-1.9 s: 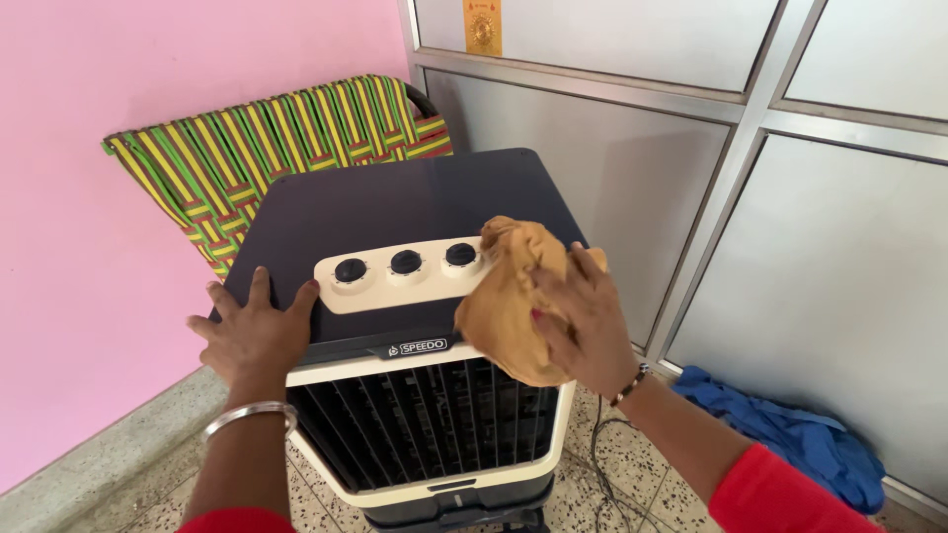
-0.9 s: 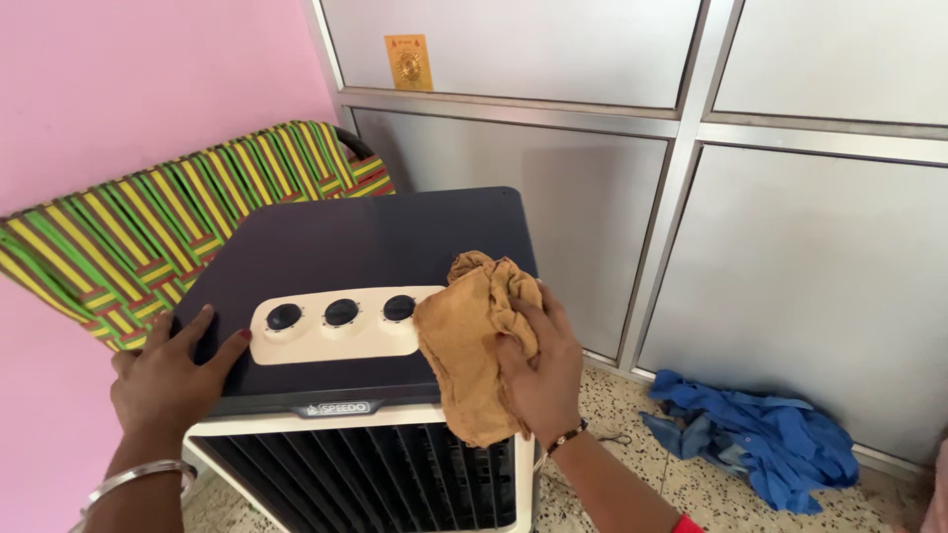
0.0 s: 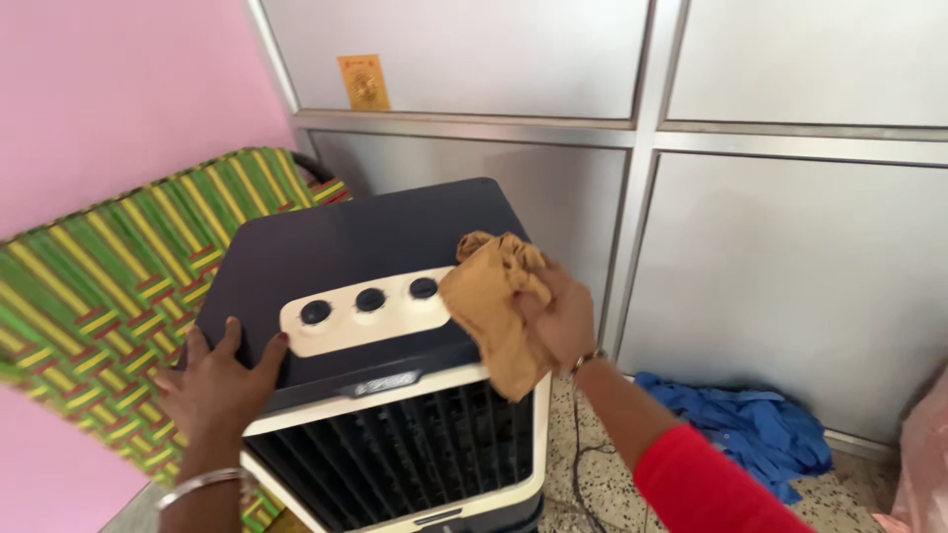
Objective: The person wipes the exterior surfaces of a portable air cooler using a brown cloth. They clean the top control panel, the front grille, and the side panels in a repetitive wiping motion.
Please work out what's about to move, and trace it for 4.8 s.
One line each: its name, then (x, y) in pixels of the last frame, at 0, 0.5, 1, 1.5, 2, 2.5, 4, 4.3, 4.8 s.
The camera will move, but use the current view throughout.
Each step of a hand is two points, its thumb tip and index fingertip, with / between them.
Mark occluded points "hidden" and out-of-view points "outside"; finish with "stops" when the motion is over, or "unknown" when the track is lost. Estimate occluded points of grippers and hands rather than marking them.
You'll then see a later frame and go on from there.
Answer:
brown cloth: (499, 308) (511, 278) (523, 202) (508, 204) (483, 208) (486, 156) (485, 158) (479, 154) (443, 158)
navy and cream air cooler: (388, 355) (426, 287) (439, 238) (421, 207) (410, 194) (414, 155) (417, 122) (416, 118) (421, 125)
left hand: (284, 344)/(230, 324) (326, 269)/(307, 248) (359, 239)/(330, 227) (350, 227)/(328, 210) (350, 204)/(319, 187) (360, 185)/(321, 177) (365, 179)/(333, 165) (362, 174)/(332, 162) (373, 158)/(358, 148)
right hand: (517, 297)/(528, 268) (531, 266)/(549, 237) (531, 191)/(539, 174) (525, 196)/(535, 173) (502, 202)/(518, 183) (497, 146)/(503, 130) (500, 148)/(505, 137) (495, 147)/(500, 136) (456, 150)/(469, 139)

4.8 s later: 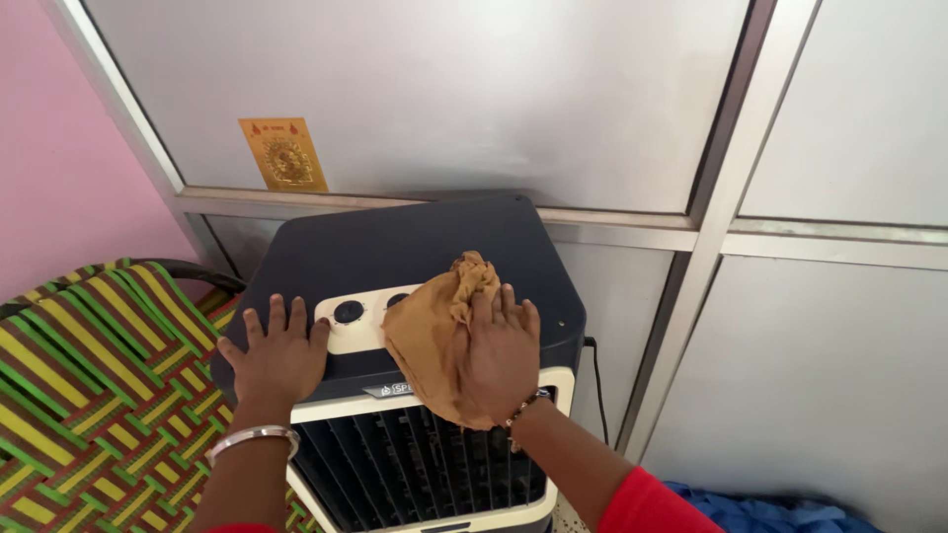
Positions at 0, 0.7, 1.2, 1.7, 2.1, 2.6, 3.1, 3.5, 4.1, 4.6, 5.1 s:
brown cloth: (441, 338) (361, 370) (516, 333) (373, 387) (441, 388) (435, 384) (333, 372) (346, 381) (474, 360) (436, 376) (409, 429)
left hand: (321, 324)/(295, 299) (322, 344)/(304, 309) (324, 331)/(306, 304) (303, 376)/(286, 335) (292, 376)/(280, 342) (296, 375)/(288, 342) (281, 309)/(295, 320) (336, 334)/(317, 301) (328, 348)/(300, 311) (311, 367)/(301, 327) (294, 409)/(278, 371)
right hand: (464, 327)/(482, 299) (364, 399)/(365, 362) (541, 324)/(537, 301) (351, 427)/(335, 380) (443, 419)/(424, 383) (420, 421)/(407, 379) (302, 428)/(247, 399) (293, 436)/(268, 417) (511, 403)/(465, 390) (474, 431)/(425, 411) (445, 481)/(395, 473)

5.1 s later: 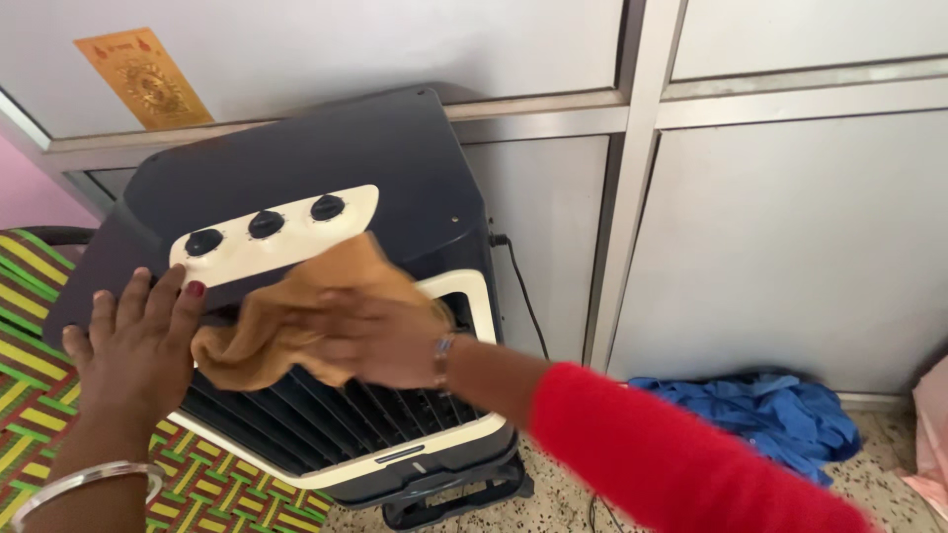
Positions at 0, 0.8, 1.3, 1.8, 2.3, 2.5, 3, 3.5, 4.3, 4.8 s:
brown cloth: (311, 311) (313, 327) (388, 277) (387, 237) (382, 234) (375, 245) (297, 282) (396, 276) (383, 174) (393, 149)
left hand: (192, 302)/(174, 270) (199, 327)/(178, 276) (222, 305)/(169, 291) (236, 298)/(173, 281) (236, 297)/(172, 280) (230, 297)/(167, 278) (231, 293)/(173, 274) (241, 260)/(194, 263) (253, 243)/(211, 224) (250, 237)/(213, 222)
right hand: (354, 354)/(300, 350) (316, 388)/(267, 371) (392, 344)/(352, 292) (374, 228)/(360, 202) (358, 218)/(362, 197) (345, 255)/(355, 220) (263, 335)/(229, 284) (370, 283)/(363, 241) (359, 164)/(355, 139) (359, 162)/(368, 138)

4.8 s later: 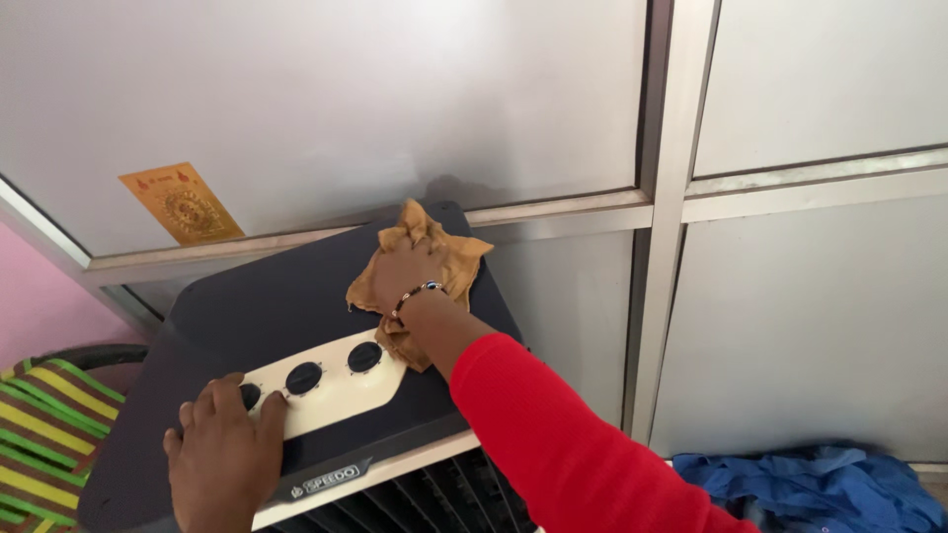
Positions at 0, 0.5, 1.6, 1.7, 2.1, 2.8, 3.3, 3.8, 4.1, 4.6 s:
brown cloth: (418, 277) (450, 367) (325, 384) (325, 399) (405, 391) (365, 387) (441, 381) (308, 447) (266, 448) (314, 447)
left hand: (275, 397)/(234, 381) (271, 416)/(233, 398) (222, 370)/(221, 371) (224, 375)/(225, 371) (254, 390)/(234, 372) (263, 399)/(236, 375) (268, 390)/(239, 367) (228, 346)/(257, 367) (233, 334)/(259, 359) (289, 360)/(278, 342)
right hand: (384, 296)/(391, 268) (406, 396)/(394, 366) (242, 386)/(255, 353) (251, 420)/(250, 367) (390, 446)/(360, 403) (309, 359)/(323, 344) (445, 420)/(434, 364) (337, 494)/(252, 500) (233, 521)/(178, 531) (335, 498)/(287, 492)

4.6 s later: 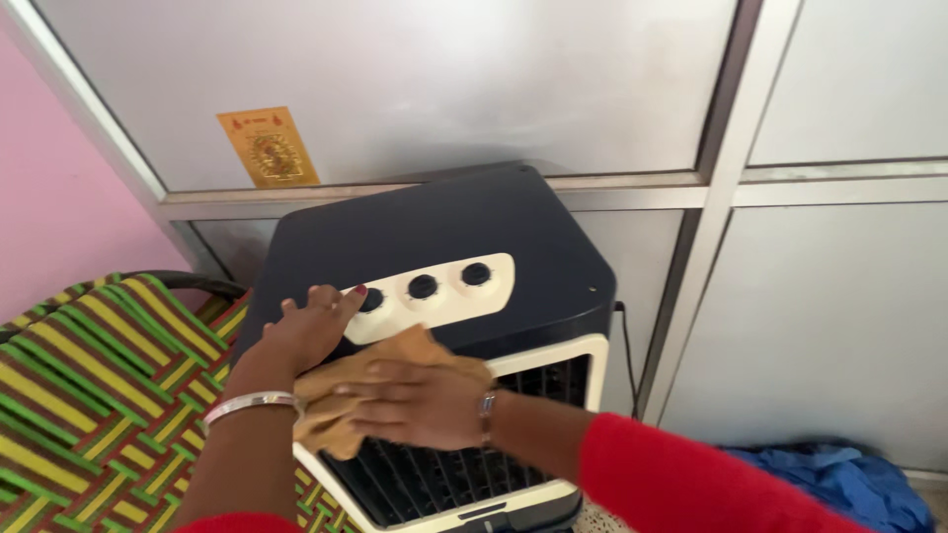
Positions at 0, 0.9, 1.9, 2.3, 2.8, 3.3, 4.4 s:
brown cloth: (378, 385) (413, 335) (354, 343) (327, 315) (342, 237) (427, 214) (468, 307)
left hand: (355, 305)/(339, 291) (344, 359)/(301, 330) (282, 304)/(281, 284) (277, 271)/(263, 261) (342, 259)/(307, 223) (377, 269)/(341, 242) (316, 284)/(296, 301)
right hand: (395, 432)/(353, 422) (375, 361)/(350, 325) (351, 386)/(303, 373) (305, 331)/(292, 318) (335, 270)/(306, 237) (406, 209)/(403, 194) (449, 338)/(437, 300)

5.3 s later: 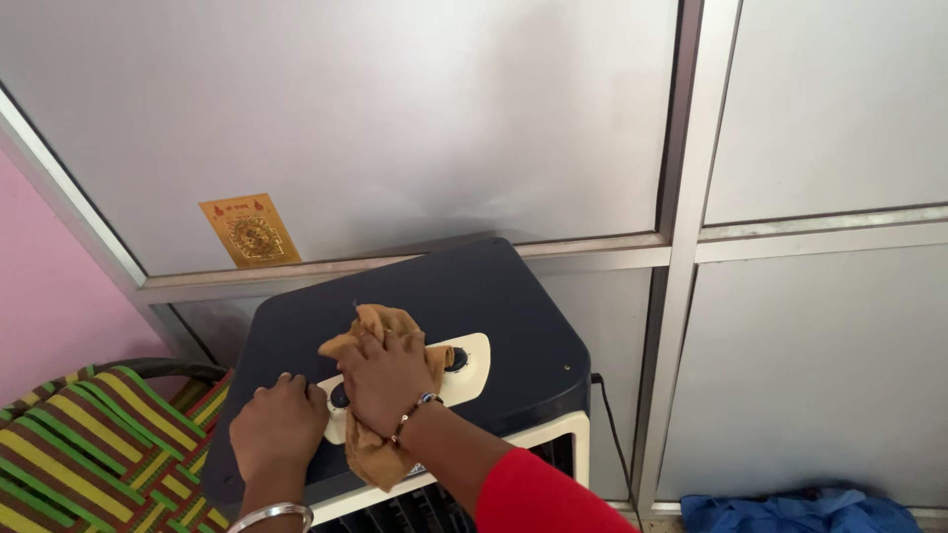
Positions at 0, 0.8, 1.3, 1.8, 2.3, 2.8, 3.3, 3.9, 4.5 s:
brown cloth: (382, 385) (458, 430) (432, 395) (457, 423) (512, 428) (381, 448) (360, 414) (457, 456) (415, 435)
left hand: (311, 388)/(301, 404) (297, 425)/(276, 407) (291, 435)/(268, 415) (287, 444)/(268, 421) (282, 445)/(263, 421) (297, 435)/(277, 409) (304, 463)/(281, 407) (290, 451)/(271, 426) (327, 430)/(276, 424)
right hand: (348, 373)/(349, 355) (447, 461)/(436, 414) (392, 369)/(402, 355) (435, 426)/(426, 380) (501, 473)/(469, 430) (340, 443)/(334, 414) (320, 409)/(325, 382) (460, 496)/(431, 453) (372, 409)/(377, 394)

